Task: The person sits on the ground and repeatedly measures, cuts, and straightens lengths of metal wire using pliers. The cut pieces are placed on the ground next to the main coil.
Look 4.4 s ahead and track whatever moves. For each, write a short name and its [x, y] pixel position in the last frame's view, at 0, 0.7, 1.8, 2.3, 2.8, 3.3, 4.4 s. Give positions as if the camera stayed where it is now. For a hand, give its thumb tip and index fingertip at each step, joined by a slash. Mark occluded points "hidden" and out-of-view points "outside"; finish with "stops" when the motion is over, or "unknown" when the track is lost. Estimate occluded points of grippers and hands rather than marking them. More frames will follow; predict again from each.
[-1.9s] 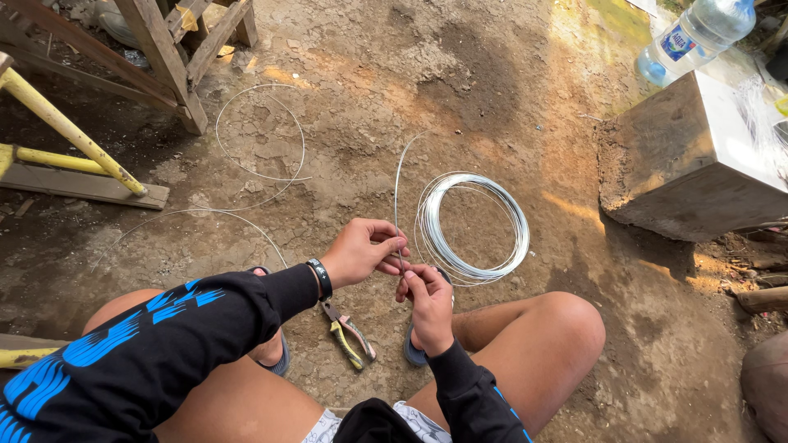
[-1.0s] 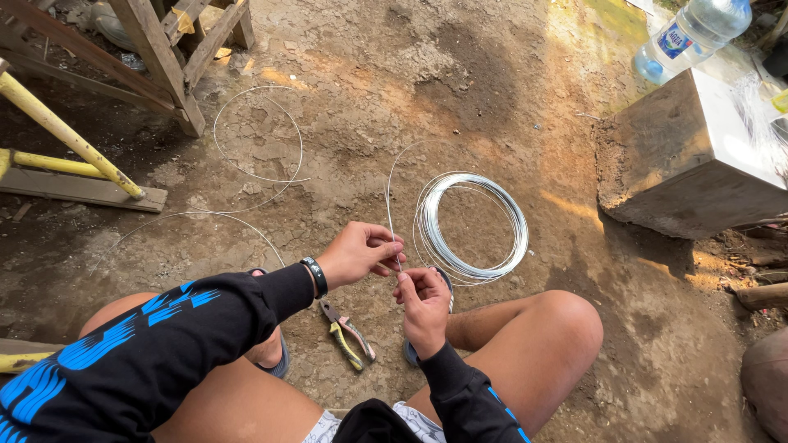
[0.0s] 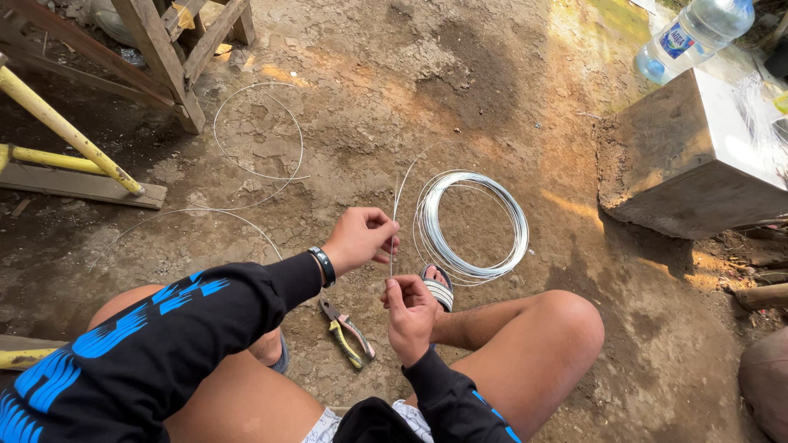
curved length of thin wire: [394, 221] [407, 221] [406, 221] [452, 227] [495, 277] [483, 278] [472, 283]
left hand: [394, 224]/[393, 234] [402, 225]/[404, 233] [405, 229]/[407, 234] [449, 234]/[451, 241] [484, 304]/[487, 305] [477, 303]/[481, 302] [466, 310]/[470, 303]
right hand: [390, 283]/[388, 285] [377, 298]/[374, 297] [386, 294]/[398, 294] [426, 303]/[420, 301] [451, 334]/[444, 335] [457, 336]/[449, 335] [451, 337]/[443, 337]

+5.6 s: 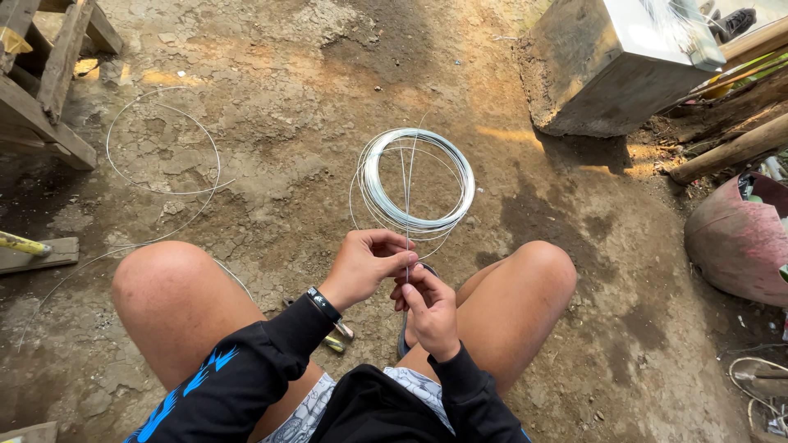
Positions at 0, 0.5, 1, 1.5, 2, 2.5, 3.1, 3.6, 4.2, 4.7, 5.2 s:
curved length of thin wire: [408, 236] [409, 234] [394, 241] [395, 238] [383, 231] [375, 232] [408, 219] [404, 230] [400, 238] [391, 232] [380, 246]
left hand: [410, 257]/[411, 249] [412, 252]/[414, 252] [402, 219]/[402, 233] [401, 200]/[408, 215] [396, 182]/[404, 196] [392, 186]/[394, 202] [405, 224]/[411, 238] [397, 247]/[399, 261] [368, 284]/[366, 293] [351, 300]/[354, 304] [347, 261]/[350, 248]
right hand: [406, 287]/[398, 282] [404, 288]/[399, 289] [387, 298]/[382, 300] [387, 310]/[380, 311] [365, 326]/[361, 327] [359, 319]/[352, 318] [418, 229]/[401, 221] [423, 209]/[407, 208] [432, 197]/[416, 196] [412, 206]/[396, 207] [377, 250]/[364, 249]

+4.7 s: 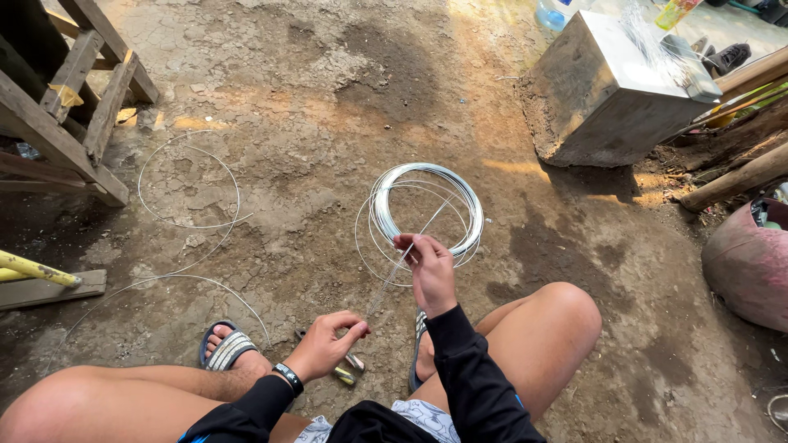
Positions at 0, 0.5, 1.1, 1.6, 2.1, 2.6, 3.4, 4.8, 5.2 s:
curved length of thin wire: [400, 261] [390, 274] [386, 272] [397, 256] [412, 248] [422, 237] [438, 260] [431, 257] [427, 256]
left hand: [363, 326]/[365, 330] [359, 288]/[361, 276] [395, 266]/[390, 268] [414, 241]/[409, 244] [432, 231]/[431, 237] [440, 223]/[438, 229] [436, 264]/[431, 271] [427, 256]/[425, 263] [424, 255]/[420, 266]
right hand: [419, 237]/[405, 237] [387, 278]/[375, 277] [371, 301]/[363, 295] [367, 308]/[358, 314] [362, 320]/[358, 326] [365, 315]/[359, 313] [445, 253]/[434, 251] [442, 253]/[425, 245] [438, 251]/[422, 247]

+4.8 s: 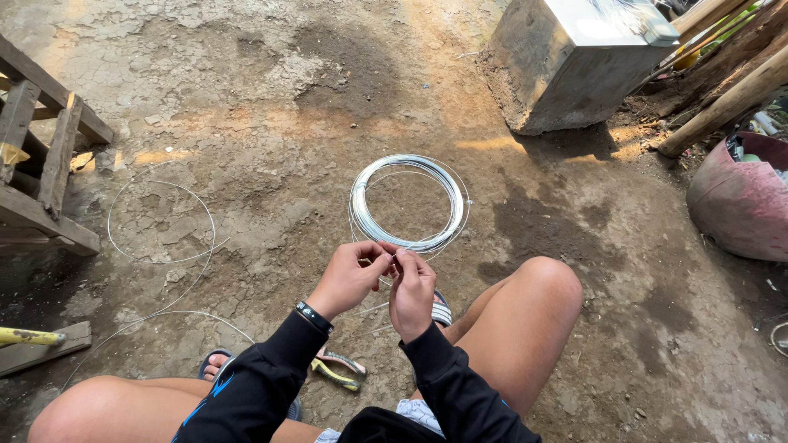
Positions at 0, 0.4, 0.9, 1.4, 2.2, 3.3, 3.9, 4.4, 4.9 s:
pliers with yellow-green handles: [335, 368] [335, 368] [335, 368] [335, 368] [335, 368] [318, 370] [324, 362] [361, 359] [378, 329]
curved length of thin wire: [394, 257] [390, 257] [390, 256] [389, 256] [379, 254] [327, 263] [324, 276] [330, 271] [340, 290]
left hand: [388, 257]/[389, 265] [387, 256]/[386, 268] [384, 258]/[381, 268] [381, 260]/[377, 270] [374, 255]/[368, 260] [330, 255]/[327, 265] [328, 272]/[325, 279] [333, 269]/[332, 279] [336, 291]/[337, 298]
right hand: [405, 251]/[387, 246] [401, 250]/[383, 249] [413, 243]/[394, 243] [408, 247]/[413, 251] [390, 254]/[388, 254] [331, 398]/[343, 385] [335, 379]/[340, 354] [377, 370]/[360, 367] [391, 354]/[370, 332]

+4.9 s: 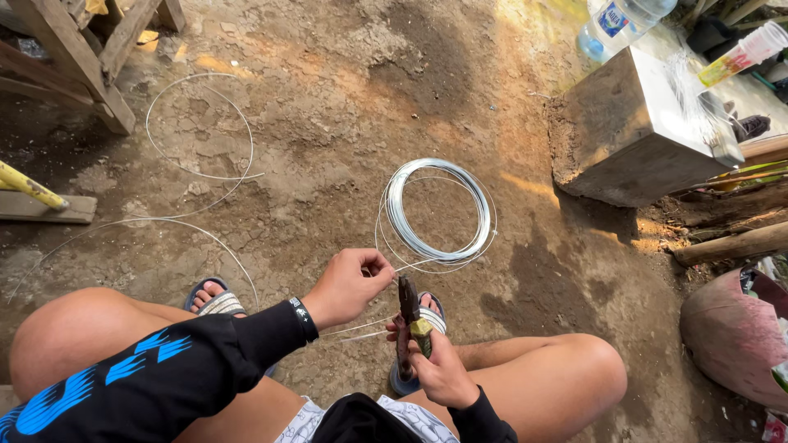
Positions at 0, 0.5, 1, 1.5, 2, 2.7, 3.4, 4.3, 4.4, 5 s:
curved length of thin wire: [394, 272] [392, 279] [390, 278] [389, 282] [389, 283] [389, 284] stops
left hand: [392, 272]/[387, 278] [391, 278]/[384, 283] [388, 276]/[381, 283] [388, 281]/[383, 286] [389, 281]/[381, 286] stops
right hand: [411, 350]/[396, 321] [409, 339]/[393, 313] [407, 341]/[392, 315] [402, 339]/[389, 316] [400, 339]/[391, 318] [403, 340]/[389, 315] [402, 339]/[389, 315] [403, 341]/[390, 319] [402, 341]/[389, 323] [382, 332]/[389, 329]

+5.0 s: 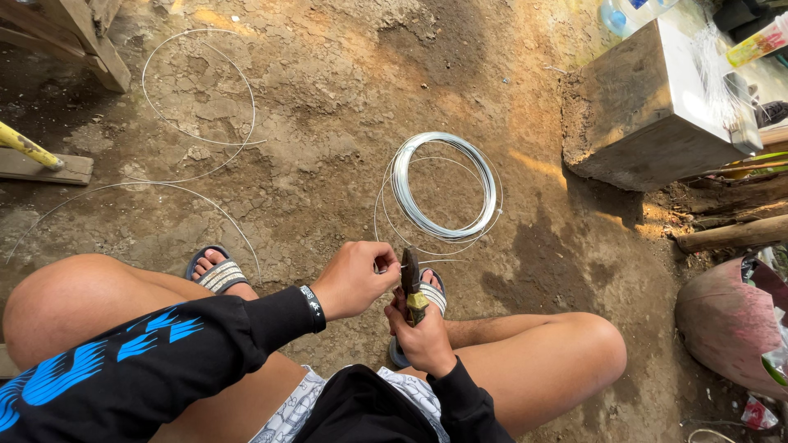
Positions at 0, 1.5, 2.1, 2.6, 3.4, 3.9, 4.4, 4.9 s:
pliers with yellow-green handles: [412, 295] [452, 278] [457, 293] [453, 293] [443, 284] [441, 282] [421, 291] [380, 299]
curved length of thin wire: [399, 268] [400, 272] [384, 242] [393, 268] [405, 284] [253, 127] [182, 120] [211, 98]
curved length of thin wire: hidden [434, 257] [425, 268] [421, 273] [425, 276] [417, 272] [409, 269] [400, 266]
left hand: [398, 267]/[389, 271] [401, 275]/[380, 287] [395, 280]/[376, 277] [387, 260]/[380, 262] [395, 295]/[379, 288] [292, 76]/[277, 76] [214, 128]/[190, 110] [379, 247]/[362, 237]
right hand: [386, 310]/[393, 308] [432, 280]/[434, 283] [429, 306]/[433, 300] [424, 307]/[430, 292] [418, 295]/[423, 291] [418, 294]/[421, 290] [398, 305]/[407, 296] [365, 316]/[366, 310]

